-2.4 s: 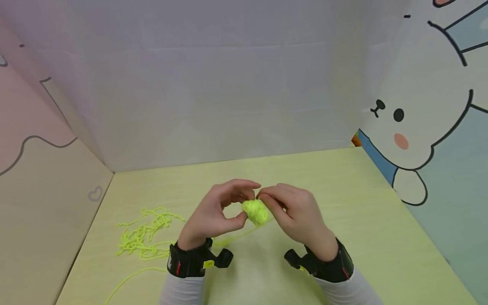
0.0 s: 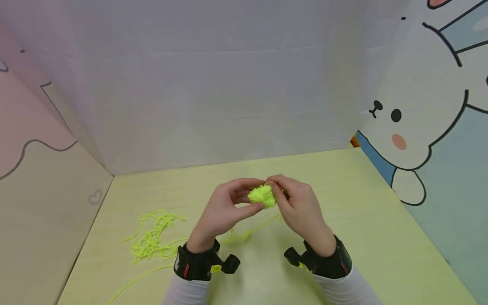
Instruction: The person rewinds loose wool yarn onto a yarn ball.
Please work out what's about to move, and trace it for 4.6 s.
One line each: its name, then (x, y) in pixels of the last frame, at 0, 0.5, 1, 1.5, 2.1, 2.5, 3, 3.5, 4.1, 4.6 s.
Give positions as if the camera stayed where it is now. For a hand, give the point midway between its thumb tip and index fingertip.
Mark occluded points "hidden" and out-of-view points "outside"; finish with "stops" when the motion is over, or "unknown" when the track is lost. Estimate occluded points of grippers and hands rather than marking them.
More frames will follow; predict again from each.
neon yellow yarn ball: (262, 197) (246, 176) (242, 178) (256, 203) (248, 197) (243, 185) (248, 186) (261, 202) (257, 196) (235, 172)
left hand: (262, 195) (243, 180) (241, 182) (254, 207) (247, 199) (242, 185) (248, 188) (260, 202) (256, 194) (235, 170)
right hand: (266, 185) (251, 205) (251, 213) (261, 194) (256, 192) (244, 211) (256, 202) (262, 193) (261, 191) (250, 208)

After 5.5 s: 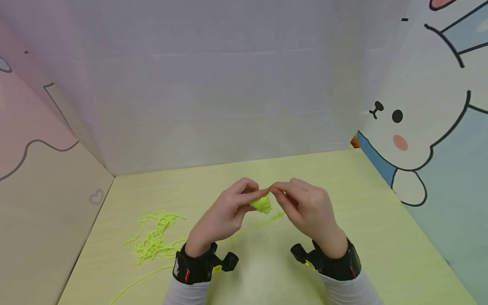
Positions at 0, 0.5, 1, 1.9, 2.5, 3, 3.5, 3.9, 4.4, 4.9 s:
neon yellow yarn ball: (262, 204) (273, 209) (274, 205) (243, 176) (260, 206) (262, 219) (254, 198) (232, 174) (244, 189) (255, 212)
loose neon yellow yarn: (157, 238) (158, 238) (160, 238) (161, 238) (168, 237) (165, 236) (165, 237) (165, 236) (168, 235) (169, 233)
left hand: (261, 199) (271, 200) (271, 195) (240, 174) (260, 195) (262, 205) (254, 193) (233, 172) (246, 187) (257, 207)
right hand: (271, 192) (272, 186) (275, 182) (263, 212) (279, 184) (268, 187) (259, 200) (253, 214) (270, 205) (278, 187)

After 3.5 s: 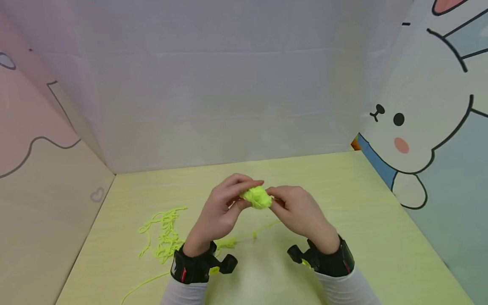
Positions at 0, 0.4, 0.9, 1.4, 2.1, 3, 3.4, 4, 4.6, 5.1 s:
neon yellow yarn ball: (257, 197) (236, 173) (247, 188) (258, 212) (254, 192) (254, 178) (248, 173) (258, 179) (274, 204) (266, 193)
loose neon yellow yarn: (167, 235) (168, 234) (172, 233) (173, 230) stops
left hand: (257, 192) (236, 170) (249, 186) (260, 206) (250, 193) (252, 177) (243, 172) (255, 179) (270, 200) (260, 190)
right hand: (262, 199) (255, 213) (274, 204) (282, 187) (254, 207) (258, 218) (252, 236) (255, 222) (282, 190) (265, 200)

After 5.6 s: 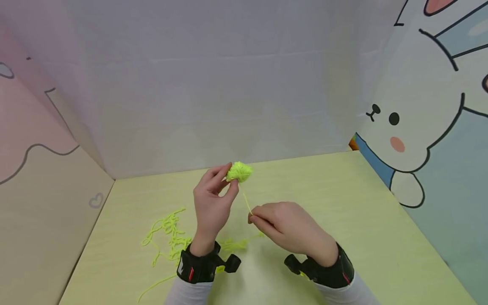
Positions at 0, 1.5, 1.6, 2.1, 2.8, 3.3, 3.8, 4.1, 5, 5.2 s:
neon yellow yarn ball: (239, 172) (257, 217) (253, 207) (237, 177) (263, 211) (264, 216) (240, 177) (236, 178) (263, 221) (260, 212)
left hand: (235, 174) (249, 200) (242, 192) (225, 171) (257, 197) (256, 198) (226, 170) (226, 170) (257, 203) (252, 197)
right hand: (251, 222) (259, 198) (257, 203) (257, 218) (277, 195) (265, 203) (255, 219) (264, 219) (273, 199) (263, 205)

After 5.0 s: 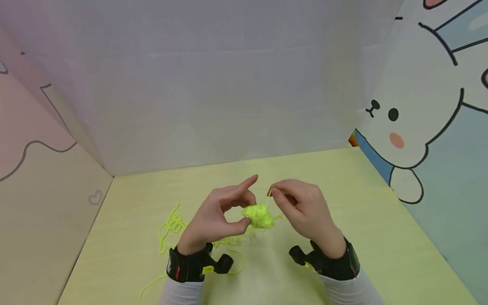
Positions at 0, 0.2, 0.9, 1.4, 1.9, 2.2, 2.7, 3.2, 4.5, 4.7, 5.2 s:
neon yellow yarn ball: (258, 216) (256, 207) (246, 178) (251, 180) (264, 203) (263, 209) (250, 190) (235, 174) (257, 210) (250, 204) (220, 176)
loose neon yellow yarn: (177, 227) (175, 227) (179, 228) (181, 229) (180, 228) (178, 228) (178, 227) (178, 227) (179, 228) (179, 227) (212, 236)
left hand: (253, 198) (248, 193) (240, 175) (248, 179) (261, 201) (259, 209) (245, 190) (230, 177) (253, 210) (245, 204) (216, 178)
right hand: (269, 194) (259, 200) (243, 220) (249, 223) (265, 195) (264, 191) (255, 199) (247, 222) (259, 194) (256, 194) (251, 215)

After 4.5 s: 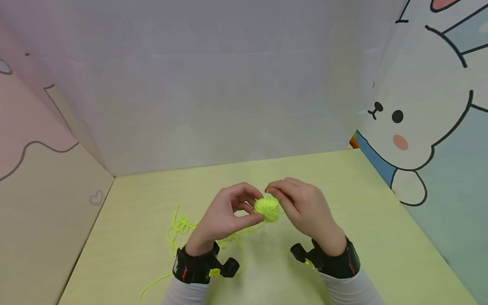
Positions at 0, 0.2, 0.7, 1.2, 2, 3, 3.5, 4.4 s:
neon yellow yarn ball: (267, 209) (260, 203) (227, 173) (236, 175) (282, 211) (248, 180) (262, 187) (273, 200)
loose neon yellow yarn: (184, 228) (183, 227) (218, 237) (224, 240) (200, 231) (230, 236) (236, 240) (199, 233)
left hand: (262, 209) (255, 203) (223, 175) (234, 178) (278, 212) (242, 183) (258, 189) (268, 197)
right hand: (268, 192) (265, 193) (259, 215) (262, 235) (288, 193) (259, 219) (269, 208) (278, 187)

